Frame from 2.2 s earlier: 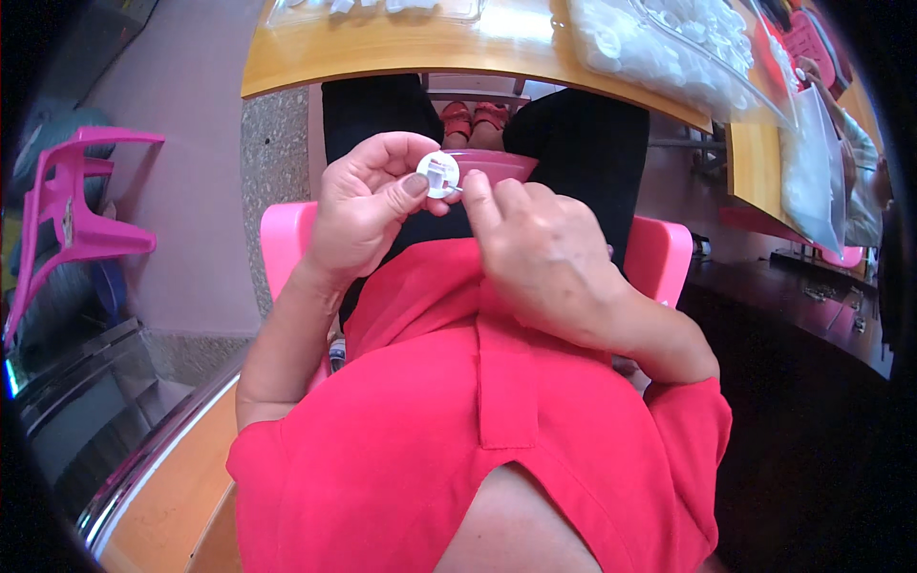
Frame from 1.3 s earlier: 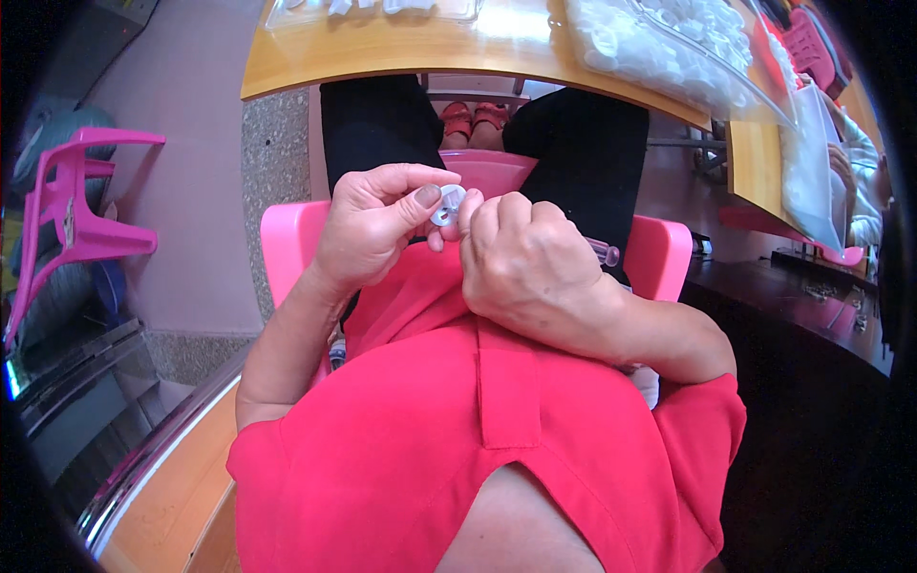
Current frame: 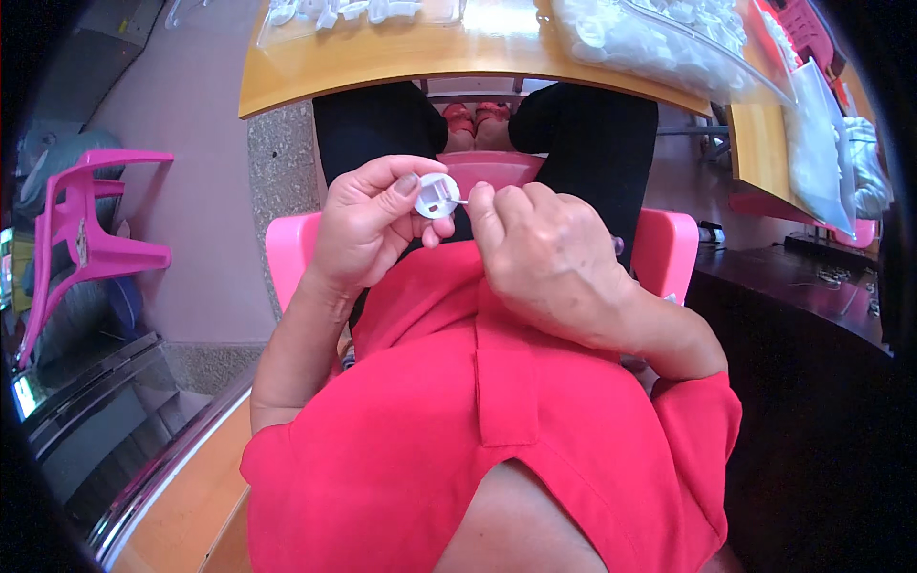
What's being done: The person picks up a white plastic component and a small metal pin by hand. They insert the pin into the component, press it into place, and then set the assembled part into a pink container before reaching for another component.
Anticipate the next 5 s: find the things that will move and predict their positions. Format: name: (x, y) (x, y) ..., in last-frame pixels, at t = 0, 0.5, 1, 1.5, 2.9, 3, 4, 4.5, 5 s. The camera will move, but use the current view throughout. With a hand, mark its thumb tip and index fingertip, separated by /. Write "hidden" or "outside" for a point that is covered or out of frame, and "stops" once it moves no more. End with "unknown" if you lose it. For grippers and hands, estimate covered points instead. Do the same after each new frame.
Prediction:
round white plastic component: (437, 196) (446, 197) (444, 200) (437, 176) hidden hidden hidden hidden hidden
round white plastic component: hidden hidden hidden hidden hidden hidden (543, 139) (485, 184) (469, 196)
thin metal tool with translucent purple handle: (464, 202) (468, 200) (461, 203) (471, 179) (496, 192) (494, 192) (581, 116) (523, 156) (458, 128)
left hand: (410, 178)/(441, 170) (416, 183)/(448, 171) (421, 192)/(444, 172) (416, 169)/(434, 152) outside/(682, 9) outside/(681, 9) (519, 155)/(550, 123) (471, 198)/(481, 157) (441, 185)/(460, 164)
right hand: (506, 232)/(494, 192) (493, 227)/(506, 206) (479, 229)/(496, 212) (513, 222)/(502, 202) (523, 220)/(514, 210) (523, 219)/(514, 210) (579, 147)/(557, 126) (511, 183)/(502, 169) (480, 171)/(473, 143)

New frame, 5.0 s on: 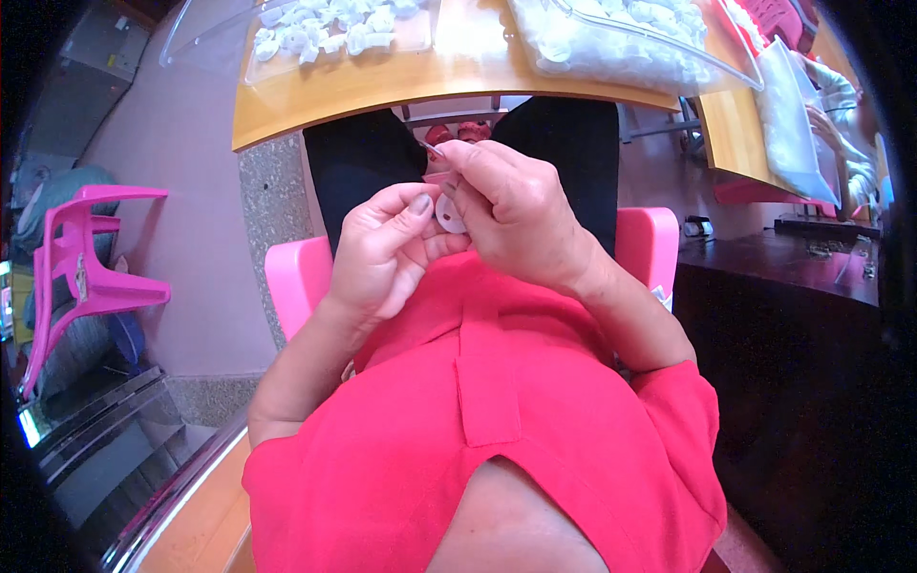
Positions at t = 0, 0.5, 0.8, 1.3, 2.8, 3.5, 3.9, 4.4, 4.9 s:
round white plastic component: (450, 212) (433, 228) (424, 225) (424, 226) (422, 213) (425, 226) (427, 222) (415, 206) (422, 216)
thin metal tool with translucent purple handle: (434, 150) (458, 163) (451, 220) (451, 230) (444, 210) (443, 223) (445, 218) (435, 209) (437, 224)
left hand: (424, 204)/(440, 184) (421, 243)/(432, 184) (420, 252)/(425, 192) (426, 254)/(429, 197) (425, 239)/(419, 186) (434, 247)/(432, 201) (430, 246)/(430, 197) (425, 230)/(412, 183) (432, 234)/(427, 197)
right hand: (457, 188)/(448, 163) (481, 205)/(469, 171) (495, 249)/(459, 213) (489, 245)/(454, 213) (489, 239)/(453, 195) (478, 247)/(459, 204) (478, 247)/(461, 218) (464, 251)/(445, 201) (467, 248)/(453, 207)

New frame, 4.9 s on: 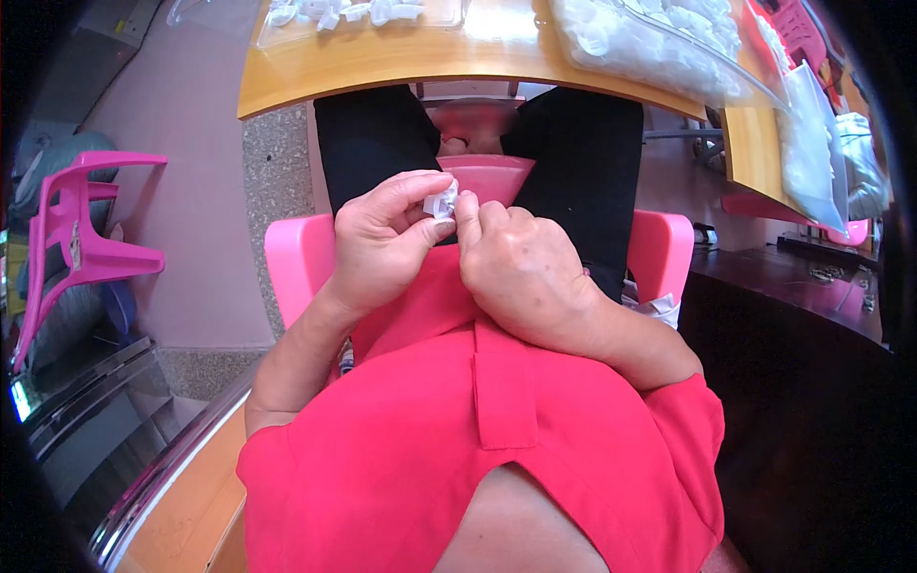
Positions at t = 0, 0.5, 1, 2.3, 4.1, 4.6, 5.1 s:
thin metal tool with translucent purple handle: (456, 211) (458, 220) (475, 197) (469, 200) (518, 185) (515, 186) (523, 173)
left hand: (449, 220)/(449, 180) (453, 219)/(455, 183) (439, 210)/(448, 167) (432, 198)/(452, 161) outside (628, 3)/outside outside
right hand: (485, 238)/(474, 194) (488, 236)/(487, 210) (515, 235)/(494, 188) (511, 233)/(494, 188) (541, 212)/(536, 198) (530, 212)/(530, 204) (546, 196)/(531, 181)

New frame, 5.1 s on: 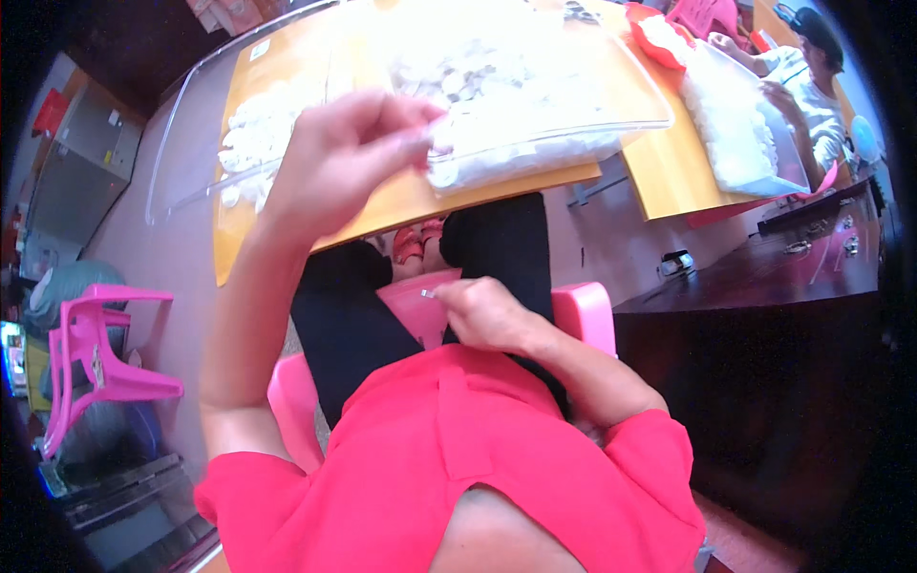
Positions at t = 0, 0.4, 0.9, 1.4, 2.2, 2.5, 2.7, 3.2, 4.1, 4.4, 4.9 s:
round white plastic component: (441, 138) (375, 329) (356, 330) (334, 339) (345, 340) (347, 335) (344, 327) (346, 326) stops
thin metal tool with translucent purple handle: (431, 294) (398, 296) (383, 330) (362, 331) (368, 339) (367, 333) (374, 315) (367, 322) stops
left hand: (419, 141)/(422, 141) (382, 351)/(372, 316) (374, 360)/(352, 316) (325, 352)/(329, 315) (336, 354)/(342, 321) (338, 348)/(344, 315) (332, 335)/(340, 306) unknown
right hand: (454, 307)/(440, 298) (395, 315)/(387, 297) (367, 334)/(359, 325) (397, 356)/(362, 328) (392, 357)/(369, 338) (390, 345)/(366, 330) (408, 336)/(378, 312) (398, 345)/(375, 311) (394, 341)/(378, 314) stops

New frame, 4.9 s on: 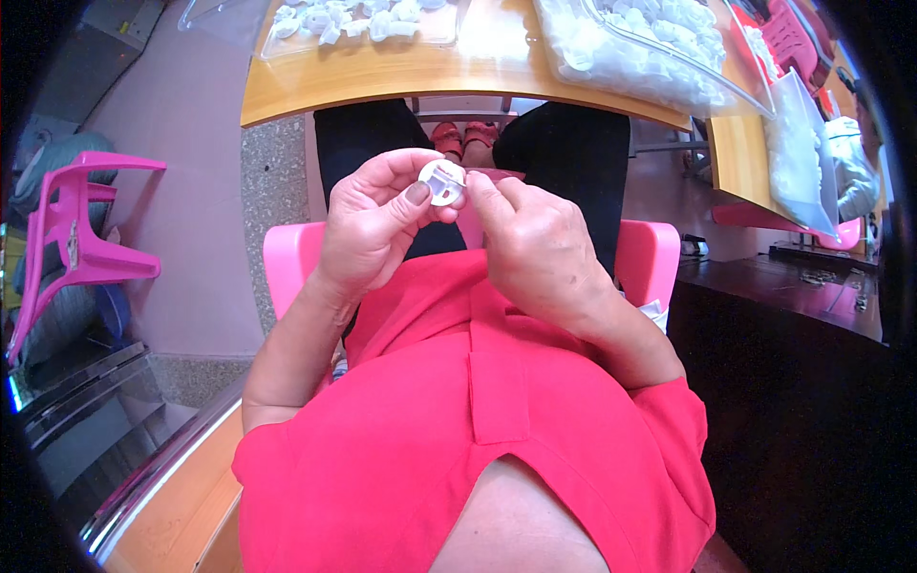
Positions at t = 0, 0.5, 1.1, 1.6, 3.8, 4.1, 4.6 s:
round white plastic component: (441, 183) (440, 186) (444, 205) (435, 189) stops
thin metal tool with translucent purple handle: (463, 186) (462, 188) (461, 206) (454, 192) (449, 202) (448, 206) (457, 200)
left hand: (423, 187)/(439, 158) (426, 189)/(439, 163) (434, 210)/(447, 182) (414, 192)/(435, 165) (442, 197)/(445, 174) (444, 194)/(447, 176) (422, 185)/(442, 167)
right hand: (483, 221)/(479, 184) (485, 220)/(483, 194) (486, 221)/(489, 204) (483, 226)/(481, 199) (474, 217)/(483, 204) (479, 226)/(480, 195) (489, 229)/(481, 186)

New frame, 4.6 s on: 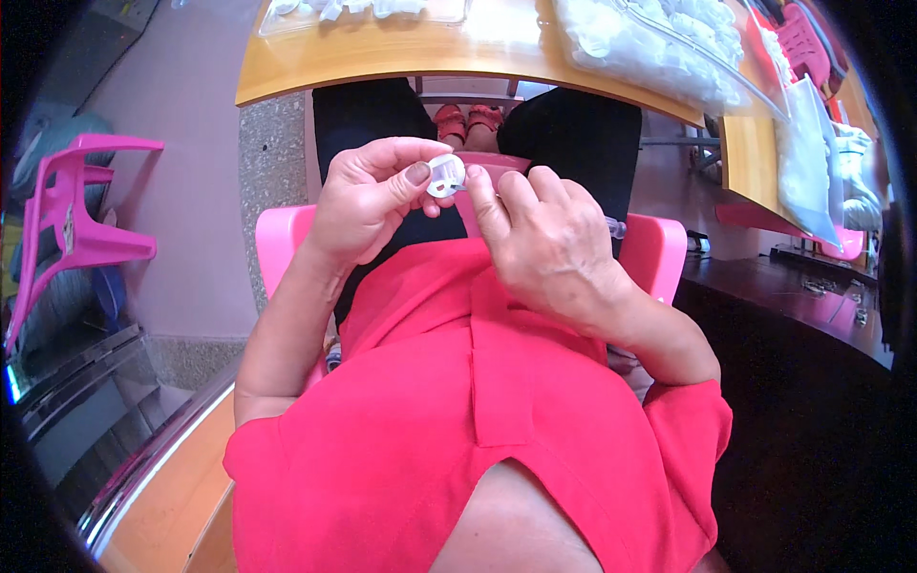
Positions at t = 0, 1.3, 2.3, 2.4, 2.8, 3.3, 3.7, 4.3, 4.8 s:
round white plastic component: (444, 176) (438, 184) (441, 171) (437, 168) (438, 166) (372, 15) hidden hidden hidden
thin metal tool with translucent purple handle: (463, 186) (451, 188) (463, 174) (473, 172) (463, 174) (497, 151) (502, 181) (508, 174) (546, 145)
left hand: (425, 169)/(448, 150) (428, 174)/(447, 160) (425, 164)/(448, 150) (416, 158)/(441, 144) (414, 159)/(440, 142) (355, 35)/outside outside outside (525, 64)/(546, 53)
right hand: (495, 218)/(489, 172) (487, 211)/(473, 168) (500, 209)/(489, 173) (510, 207)/(493, 166) (489, 209)/(488, 169) (527, 195)/(525, 174) (525, 213)/(526, 210) (530, 207)/(523, 192) (559, 163)/(539, 142)

